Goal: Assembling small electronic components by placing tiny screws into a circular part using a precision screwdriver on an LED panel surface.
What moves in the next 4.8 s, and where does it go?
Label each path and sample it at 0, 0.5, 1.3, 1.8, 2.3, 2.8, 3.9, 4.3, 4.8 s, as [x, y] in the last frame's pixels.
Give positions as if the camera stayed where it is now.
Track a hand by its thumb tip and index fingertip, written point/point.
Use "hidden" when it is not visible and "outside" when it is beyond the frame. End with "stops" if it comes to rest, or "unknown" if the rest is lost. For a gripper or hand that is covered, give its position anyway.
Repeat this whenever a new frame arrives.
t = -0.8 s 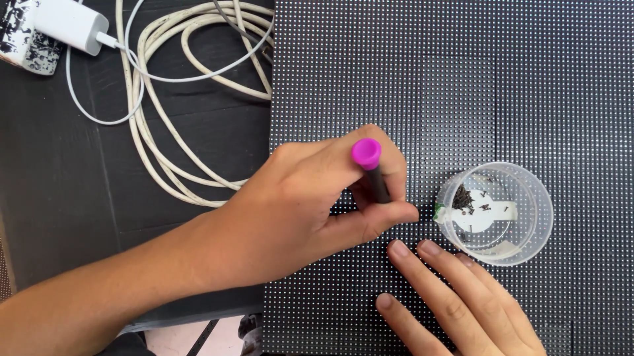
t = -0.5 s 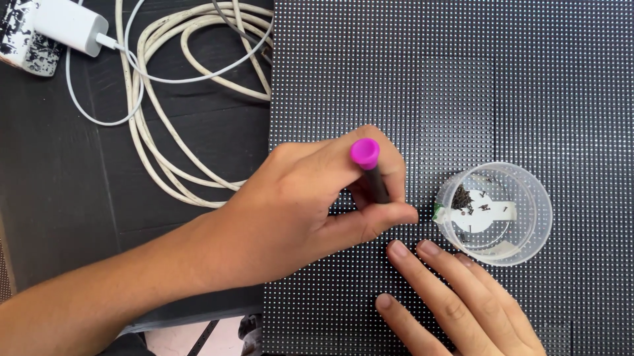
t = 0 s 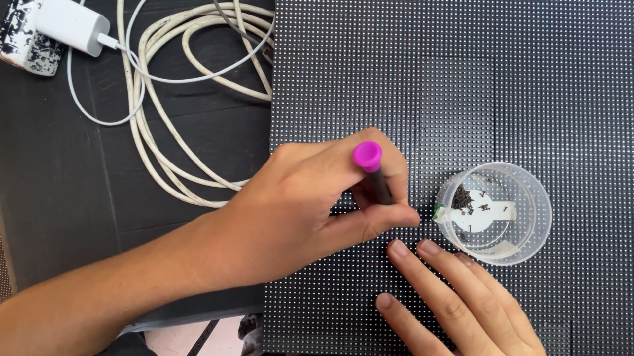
right hand: [404, 300]/[383, 285] [404, 303]/[383, 285] [404, 303]/[383, 285] [406, 303]/[383, 287] [402, 301]/[381, 287] [401, 301]/[383, 288] [395, 318]/[382, 288] [397, 316]/[383, 287] [395, 312]/[381, 287]

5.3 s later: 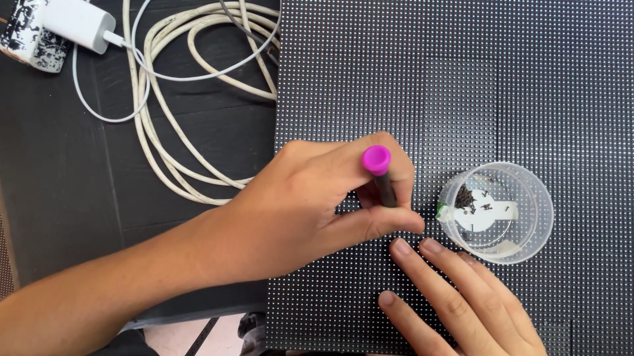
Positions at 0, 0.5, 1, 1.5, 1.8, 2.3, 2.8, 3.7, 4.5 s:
black precision screwdriver with magenta cap: [385, 189] [386, 188] [385, 181] [356, 171] [404, 186] [358, 226] [353, 223] [351, 149] [270, 38]
left hand: [422, 220]/[395, 208] [423, 217]/[399, 204] [423, 218]/[401, 200] [421, 191]/[410, 194] [406, 194]/[414, 209] [409, 186]/[400, 187] [359, 182]/[395, 191] [391, 158]/[409, 134] [307, 54]/[302, 5]
right hand: [400, 311]/[386, 285] [401, 314]/[387, 285] [401, 313]/[389, 285] [388, 287]/[391, 265] [412, 286]/[412, 264] [390, 289]/[397, 262] [403, 297]/[389, 282] outside/[397, 306] outside/[398, 315]

